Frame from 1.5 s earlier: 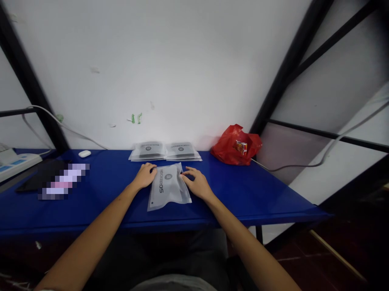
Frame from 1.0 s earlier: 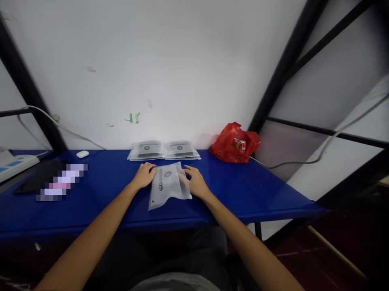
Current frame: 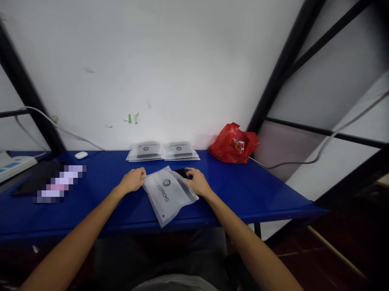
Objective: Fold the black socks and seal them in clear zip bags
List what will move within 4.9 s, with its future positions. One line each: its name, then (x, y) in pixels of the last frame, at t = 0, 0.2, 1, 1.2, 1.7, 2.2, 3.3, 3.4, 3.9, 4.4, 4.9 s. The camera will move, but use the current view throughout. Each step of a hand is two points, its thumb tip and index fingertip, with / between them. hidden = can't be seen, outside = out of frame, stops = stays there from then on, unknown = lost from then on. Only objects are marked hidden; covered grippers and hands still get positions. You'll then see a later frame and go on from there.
frosted zip bag with logo: (169, 195) (147, 188) (107, 182) (102, 180) stops
black socks: (182, 178) (180, 176) (174, 176) (170, 176) (170, 176) (171, 175) (161, 187) (161, 186) (170, 181) (169, 176) (167, 179)
left hand: (143, 175)/(145, 178) (124, 171)/(127, 174) (133, 181)/(137, 177) (133, 179)/(137, 171) (154, 176)/(151, 169) (177, 185)/(172, 175) (156, 186)/(150, 177) (154, 186)/(151, 177) (136, 172)/(138, 161) (148, 175)/(147, 176) (145, 177)/(141, 176)
right hand: (182, 179)/(184, 182) (187, 177)/(190, 180) (183, 175)/(185, 180) (187, 169)/(185, 169) (190, 175)/(192, 169) (190, 175)/(191, 169) (180, 180)/(178, 175) (172, 189)/(171, 182) (204, 178)/(199, 175) (188, 174)/(187, 170) (191, 173)/(188, 172)

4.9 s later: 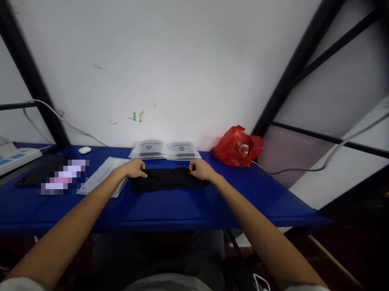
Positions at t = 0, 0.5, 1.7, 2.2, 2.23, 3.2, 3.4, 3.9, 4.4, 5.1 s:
black socks: (168, 179) (172, 161) (166, 175) (166, 176) (166, 180) stops
left hand: (146, 176)/(143, 174) (149, 160)/(149, 160) (148, 183)/(145, 178) (145, 179)/(143, 181) (146, 180)/(144, 181) (156, 177)/(151, 168) (155, 177)/(150, 168) unknown
right hand: (193, 173)/(190, 172) (197, 163)/(194, 162) (180, 173)/(180, 168) (184, 178)/(190, 179) (184, 179)/(191, 183) (185, 173)/(188, 167) (185, 173)/(188, 167) (186, 174)/(188, 168) (179, 181)/(179, 180) (187, 206)/(182, 195)

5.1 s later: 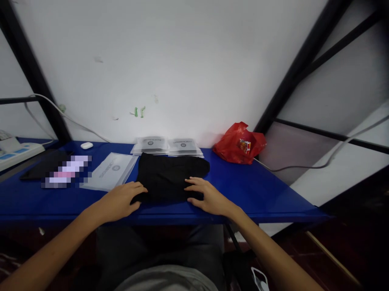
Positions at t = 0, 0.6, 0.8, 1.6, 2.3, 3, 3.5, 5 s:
left hand: (139, 199)/(149, 192) (140, 193)/(142, 194) (142, 180)/(141, 183) (149, 191)/(151, 179) (137, 181)/(137, 186) (157, 178)/(155, 168) (154, 180)/(148, 171) (150, 159)/(148, 155)
right hand: (189, 201)/(184, 191) (192, 193)/(192, 194) (191, 181)/(194, 187) (184, 192)/(182, 175) (192, 185)/(187, 184) (171, 181)/(173, 169) (193, 172)/(197, 163) (197, 172)/(199, 166)

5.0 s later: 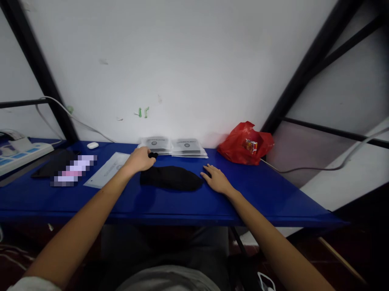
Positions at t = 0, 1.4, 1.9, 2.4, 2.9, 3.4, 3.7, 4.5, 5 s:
left hand: (153, 159)/(151, 155) (150, 172)/(144, 172) (154, 171)/(151, 174) (154, 165)/(156, 160) (179, 179)/(181, 176) (169, 168)/(170, 161) (167, 177)/(167, 166) (166, 177)/(166, 166) (155, 173)/(153, 165)
right hand: (201, 173)/(203, 167) (161, 182)/(156, 174) (165, 183)/(160, 174) (203, 172)/(204, 166) (202, 173)/(203, 167) (190, 172)/(187, 163) (176, 184)/(173, 172) (177, 184)/(173, 172) (175, 177)/(171, 166)

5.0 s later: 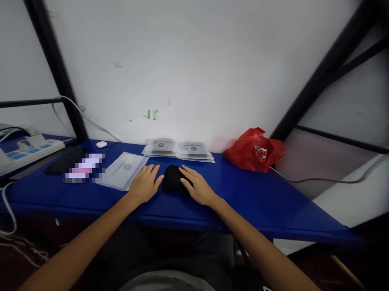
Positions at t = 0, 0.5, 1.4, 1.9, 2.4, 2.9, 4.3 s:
frosted zip bag with logo: (122, 171) (120, 168) (162, 174) (173, 172) stops
black socks: (173, 179) (158, 175) (207, 179) (219, 183) (219, 183) (219, 183) (206, 180)
left hand: (162, 176)/(160, 167) (135, 172)/(133, 172) (161, 184)/(167, 185) (168, 175)/(171, 177) (159, 175)/(159, 178) (152, 174)/(155, 174) (159, 175)/(159, 177)
right hand: (181, 180)/(178, 169) (160, 180)/(158, 167) (203, 181)/(204, 174) (183, 187)/(172, 179) (177, 183)/(172, 176) (186, 183)/(180, 177) (217, 191)/(202, 174)

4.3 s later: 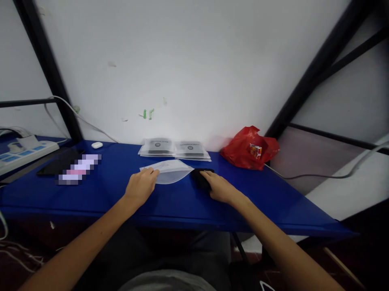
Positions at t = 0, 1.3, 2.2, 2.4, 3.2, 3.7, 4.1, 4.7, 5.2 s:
frosted zip bag with logo: (167, 171) (169, 166) (176, 173) (175, 175) (168, 174) (166, 174) (166, 173) (169, 176) (169, 175)
black socks: (202, 179) (184, 183) hidden hidden (172, 178) stops
left hand: (155, 175)/(156, 177) (157, 171)/(159, 173) (174, 181)/(178, 182) (169, 181)/(174, 181) (153, 187)/(163, 184) (156, 192)/(161, 188) (150, 189)/(155, 190) (158, 175)/(162, 173) (153, 174)/(156, 176)
right hand: (213, 189)/(199, 173) (192, 188)/(181, 173) unknown

